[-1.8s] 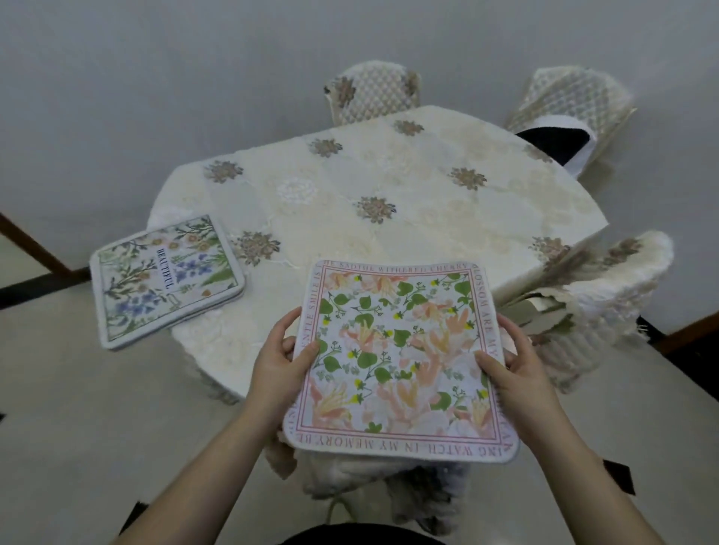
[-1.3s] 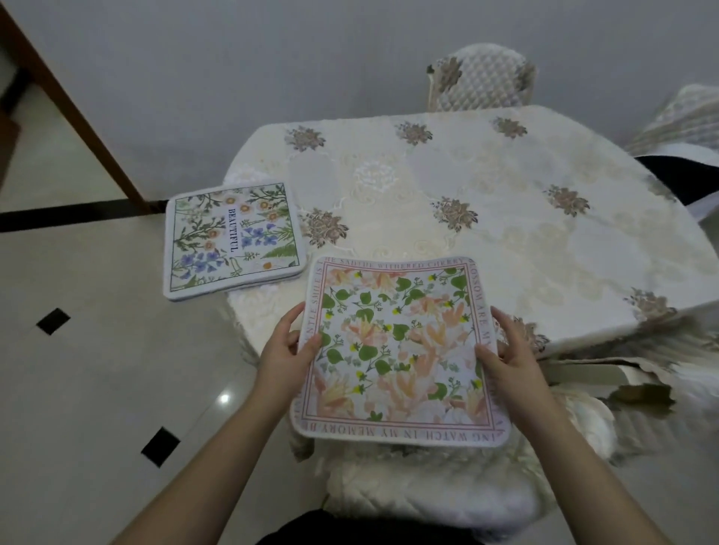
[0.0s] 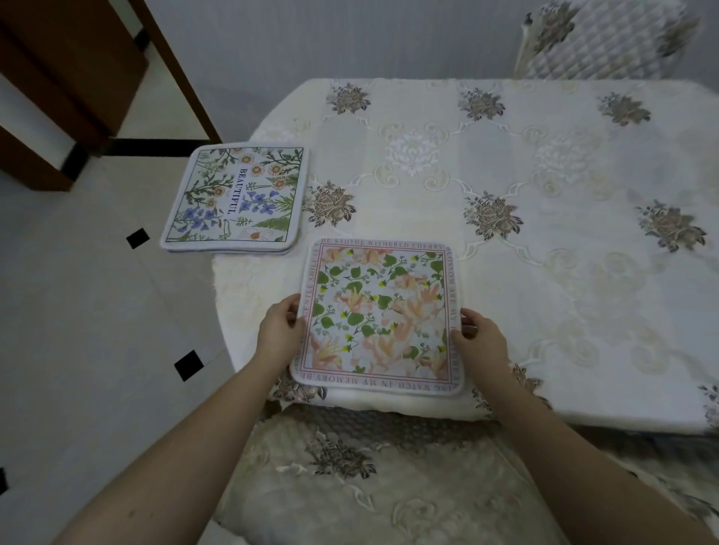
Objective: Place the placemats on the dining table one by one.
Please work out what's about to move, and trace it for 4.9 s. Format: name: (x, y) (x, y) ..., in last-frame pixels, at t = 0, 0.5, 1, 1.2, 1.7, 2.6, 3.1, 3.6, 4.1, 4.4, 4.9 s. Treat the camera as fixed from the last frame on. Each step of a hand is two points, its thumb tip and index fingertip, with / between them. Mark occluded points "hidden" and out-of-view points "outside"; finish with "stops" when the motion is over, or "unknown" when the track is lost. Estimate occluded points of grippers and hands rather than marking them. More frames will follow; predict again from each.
left hand: (301, 318)/(304, 298) (343, 318)/(339, 289) (347, 320)/(341, 288) (347, 320)/(341, 287) (349, 320)/(339, 287) (348, 320)/(341, 286) (344, 334)/(345, 303) (320, 396)/(341, 367) (302, 415)/(303, 404) (253, 434)/(268, 406) outside/(239, 510)
right hand: (454, 328)/(453, 310) (366, 340)/(370, 317) (420, 296)/(435, 270) (409, 278)/(423, 254) (329, 263)/(328, 244) (419, 284)/(436, 258) (391, 358)/(410, 329) (354, 406)/(366, 372) (346, 430)/(368, 412) (376, 476)/(405, 451) outside/(392, 542)

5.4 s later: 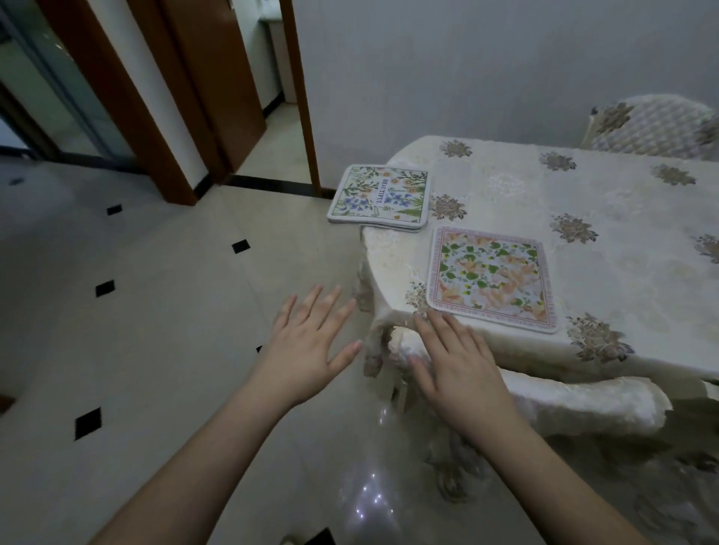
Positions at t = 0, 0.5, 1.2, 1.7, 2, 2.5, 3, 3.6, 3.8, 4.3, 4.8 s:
left hand: (355, 339)/(343, 310) (118, 337)/(131, 289) (186, 233)/(182, 204) (204, 170)/(207, 157) (173, 134)/(183, 124) (191, 103)/(206, 97) (280, 112)/(284, 113) (314, 102)/(323, 99) (318, 97)/(328, 97) (338, 119)/(356, 115) (363, 145)/(382, 146)
right hand: (415, 357)/(423, 326) (211, 325)/(234, 297) (234, 242)/(254, 226) (246, 187)/(261, 180) (214, 151)/(228, 142) (238, 132)/(256, 135) (304, 123)/(318, 122) (331, 119)/(348, 115) (329, 113)/(347, 113) (346, 126)/(367, 130) (363, 162)/(386, 169)

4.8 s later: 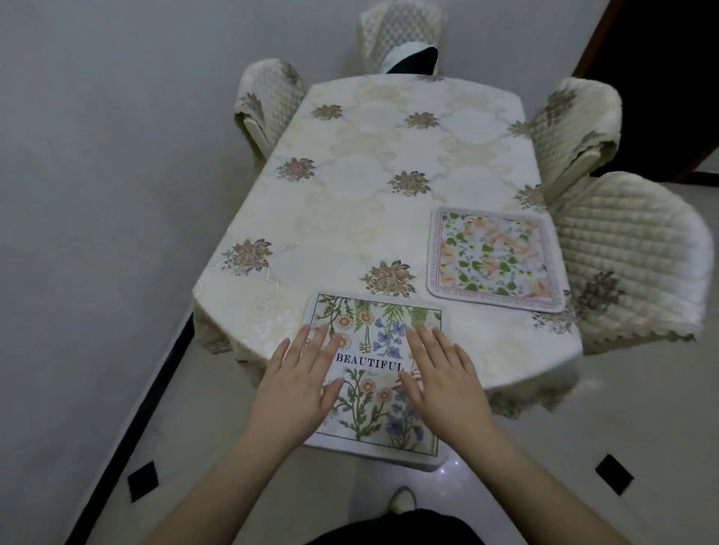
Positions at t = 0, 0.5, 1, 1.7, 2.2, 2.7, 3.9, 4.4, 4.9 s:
wildflower placemat with BEAUTIFUL in capitals: (372, 369) (372, 369) (372, 369) (372, 369) (372, 369) (369, 367) (372, 365) (361, 345) (283, 364)
left hand: (338, 376)/(332, 340) (343, 361)/(342, 325) (310, 377)/(319, 352) (315, 378)/(320, 358) (319, 373)/(327, 344) (316, 367)/(316, 335) (305, 355)/(299, 324) (292, 347)/(278, 322) (203, 387)/(181, 365)
right hand: (402, 370)/(411, 332) (392, 358)/(404, 320) (374, 365)/(398, 338) (417, 394)/(424, 363) (419, 395)/(423, 361) (425, 391)/(436, 355) (439, 371)/(457, 341) (428, 340)/(441, 306) (351, 342)/(357, 306)

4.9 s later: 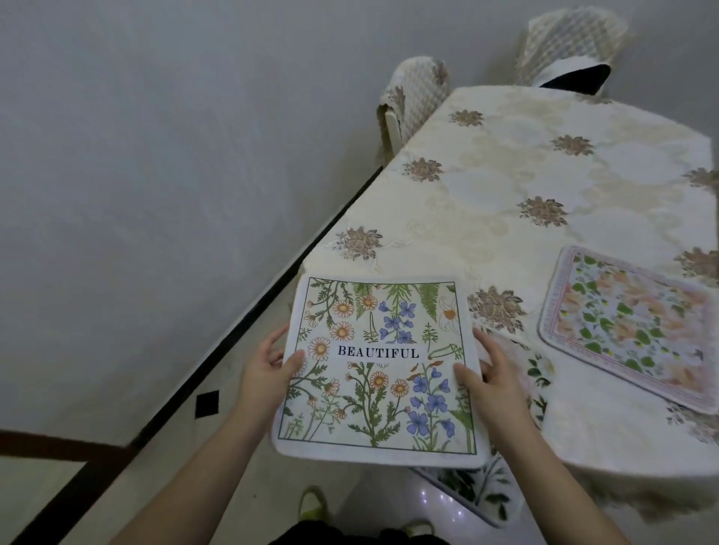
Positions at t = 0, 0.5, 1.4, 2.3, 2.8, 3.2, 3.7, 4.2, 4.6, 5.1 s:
wildflower placemat with BEAUTIFUL in capitals: (379, 360) (235, 362) (156, 314) (205, 227) (198, 189) (221, 173) (279, 150) (331, 151) (357, 151) (369, 161)
left hand: (305, 356)/(290, 328) (156, 371)/(142, 345) (81, 326)/(66, 305) (147, 225)/(136, 206) (150, 182)/(146, 167) (181, 162)/(180, 147) (245, 132)/(248, 118) (307, 127)/(315, 115) (345, 129)/(357, 117) (379, 138)/(393, 126)
right hand: (454, 364)/(470, 329) (302, 350)/(312, 313) (217, 298)/(218, 265) (257, 219)/(265, 198) (238, 185)/(252, 166) (258, 174)/(274, 157) (312, 158)/(329, 145) (357, 166)/(377, 157) (372, 167)/(393, 160) (366, 181)/(385, 180)

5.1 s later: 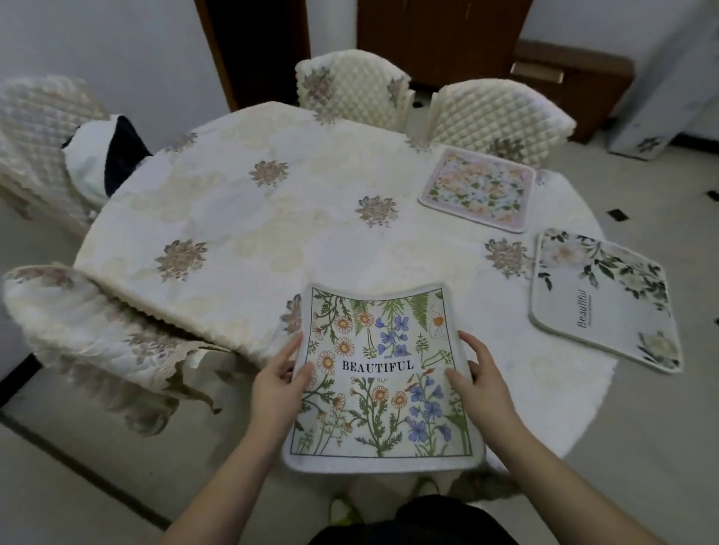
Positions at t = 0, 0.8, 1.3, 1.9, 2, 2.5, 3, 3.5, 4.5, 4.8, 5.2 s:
wildflower placemat with BEAUTIFUL in capitals: (379, 373) (458, 344) (443, 330) (437, 336) stops
left hand: (310, 364)/(300, 333) (400, 318)/(398, 292) (391, 302)/(389, 278) (376, 307)/(378, 292) (376, 307)/(378, 292) (375, 309)/(376, 298) (401, 327)/(406, 304) (403, 328)/(409, 303) (412, 281)/(412, 261) stops
right hand: (447, 367)/(455, 334) (525, 361)/(538, 336) (505, 352)/(522, 332) (506, 379)/(514, 364) (504, 383)/(511, 369) (506, 390)/(512, 375) (441, 349)/(450, 330) (484, 346)/(504, 328) (423, 282)/(426, 271) (450, 286)/(463, 272) (493, 317)/(511, 303)

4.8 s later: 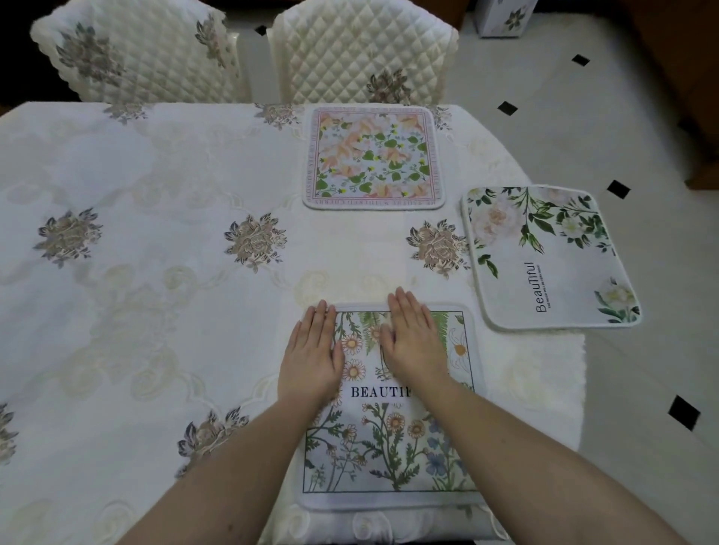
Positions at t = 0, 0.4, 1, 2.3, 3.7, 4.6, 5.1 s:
left hand: (335, 340)/(326, 305) (335, 340)/(327, 305) (346, 375)/(340, 338) outside/(414, 520) outside outside outside
right hand: (385, 322)/(393, 292) (447, 344)/(461, 313) (404, 428)/(423, 393) outside outside outside outside

